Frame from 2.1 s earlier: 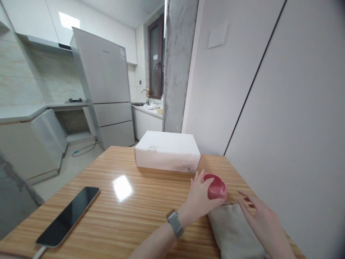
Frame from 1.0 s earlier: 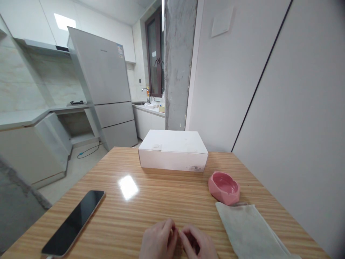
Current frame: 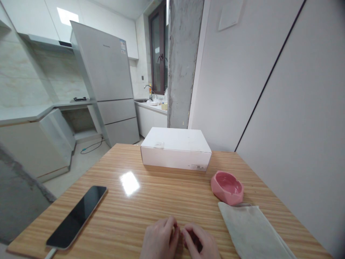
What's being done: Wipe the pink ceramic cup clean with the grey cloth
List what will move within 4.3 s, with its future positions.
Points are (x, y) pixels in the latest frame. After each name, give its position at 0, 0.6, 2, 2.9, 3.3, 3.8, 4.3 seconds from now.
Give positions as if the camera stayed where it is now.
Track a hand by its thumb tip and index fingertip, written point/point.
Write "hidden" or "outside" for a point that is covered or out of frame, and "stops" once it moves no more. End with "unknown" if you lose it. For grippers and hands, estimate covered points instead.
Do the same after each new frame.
left hand: (172, 227)/(175, 230) (173, 227)/(176, 230) (172, 227)/(176, 230) (171, 227)/(176, 231) (172, 228)/(176, 231) (235, 210)/(229, 183) (232, 201)/(219, 173)
right hand: (182, 230)/(181, 240) (182, 230)/(180, 240) (183, 230)/(179, 235) (185, 228)/(186, 242) (186, 230)/(183, 239) (187, 235)/(186, 244) (187, 231)/(185, 239)

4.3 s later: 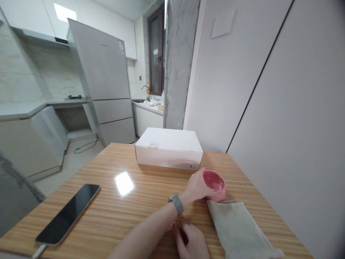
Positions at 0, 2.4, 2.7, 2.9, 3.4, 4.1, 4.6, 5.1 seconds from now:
pink ceramic cup: (214, 186) (130, 170) stops
grey cloth: (240, 231) (107, 220) (101, 221) stops
left hand: (218, 196)/(208, 172) (97, 207)/(96, 204) (111, 208)/(111, 204) (156, 215)/(157, 224) (166, 225)/(168, 233) stops

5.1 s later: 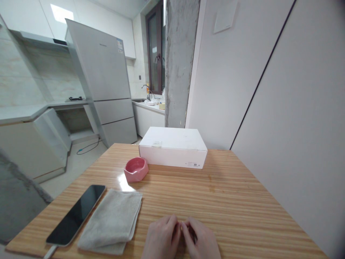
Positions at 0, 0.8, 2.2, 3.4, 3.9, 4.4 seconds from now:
pink ceramic cup: (136, 170) (136, 170) (146, 166) (175, 174) stops
grey cloth: (113, 221) (113, 221) (113, 221) hidden (172, 221) (219, 223)
left hand: (174, 224)/(177, 231) (174, 224)/(177, 231) (151, 170)/(144, 157) unknown
right hand: (182, 224)/(183, 234) (182, 224)/(183, 234) (183, 223)/(185, 236) (183, 226)/(184, 238) (194, 219)/(176, 226) (231, 213)/(216, 212)

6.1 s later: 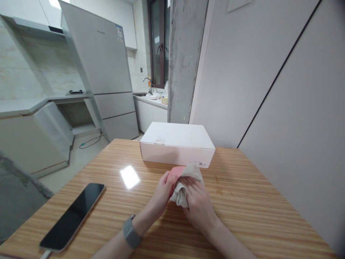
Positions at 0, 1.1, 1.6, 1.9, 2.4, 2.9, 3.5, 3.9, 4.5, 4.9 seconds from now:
pink ceramic cup: hidden (178, 183) (173, 194) (173, 191) (179, 185) (175, 193) (172, 202) (177, 188) (171, 196) (183, 184)
grey cloth: (188, 183) (189, 187) (186, 194) (186, 191) (194, 188) (189, 197) (187, 210) (192, 194) (185, 202) (197, 190)
right hand: (183, 195)/(175, 179) (185, 200)/(176, 186) (183, 213)/(172, 196) (183, 210)/(173, 195) (189, 206)/(179, 189) (185, 211)/(176, 196) (184, 222)/(174, 207) (188, 206)/(179, 192) (180, 218)/(171, 199) (190, 204)/(182, 186)

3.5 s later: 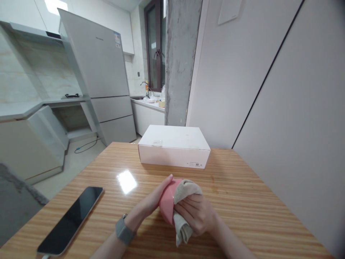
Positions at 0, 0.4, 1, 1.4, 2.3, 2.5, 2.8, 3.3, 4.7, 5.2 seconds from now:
pink ceramic cup: (170, 201) (175, 187) (169, 195) (180, 183) (181, 184) (173, 192) (171, 193) (176, 188) (176, 188) (170, 199)
grey cloth: (184, 208) (189, 192) (183, 200) (193, 188) (195, 185) (186, 198) (184, 198) (191, 192) (189, 193) (185, 209)
left hand: (174, 175)/(184, 186) (173, 178)/(183, 179) (174, 174)/(180, 183) (175, 179)/(182, 174) (176, 178)/(185, 176) (171, 173)/(181, 182) (175, 175)/(181, 181) (170, 174)/(177, 181) (172, 176)/(182, 181) (170, 175)/(175, 184)
right hand: (181, 218)/(171, 205) (185, 204)/(177, 191) (177, 215)/(169, 198) (187, 202)/(179, 185) (189, 197)/(181, 186) (182, 213)/(174, 197) (179, 209)/(171, 197) (185, 208)/(177, 191) (183, 206)/(177, 193) (181, 222)/(172, 208)

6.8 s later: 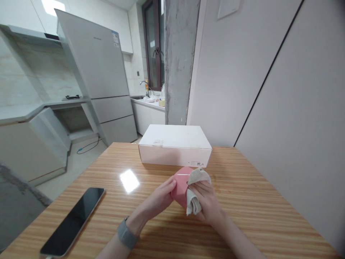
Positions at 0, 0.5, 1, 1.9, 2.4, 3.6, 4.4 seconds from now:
pink ceramic cup: (182, 186) (175, 191) (177, 194) (174, 181) (180, 191) (181, 181) (185, 186)
grey cloth: (196, 189) (189, 197) (191, 202) (197, 174) (197, 180) (198, 185) (200, 180)
left hand: (178, 181)/(187, 174) (178, 176)/(186, 182) (172, 175)/(183, 182) (165, 169)/(177, 169) (168, 172)/(188, 181) (179, 184)/(174, 166) (187, 201)/(180, 168)
right hand: (192, 204)/(183, 190) (184, 210)/(175, 196) (185, 214)/(178, 203) (194, 186)/(192, 168) (193, 175)/(184, 176) (197, 171)/(187, 170) (198, 171)/(191, 170)

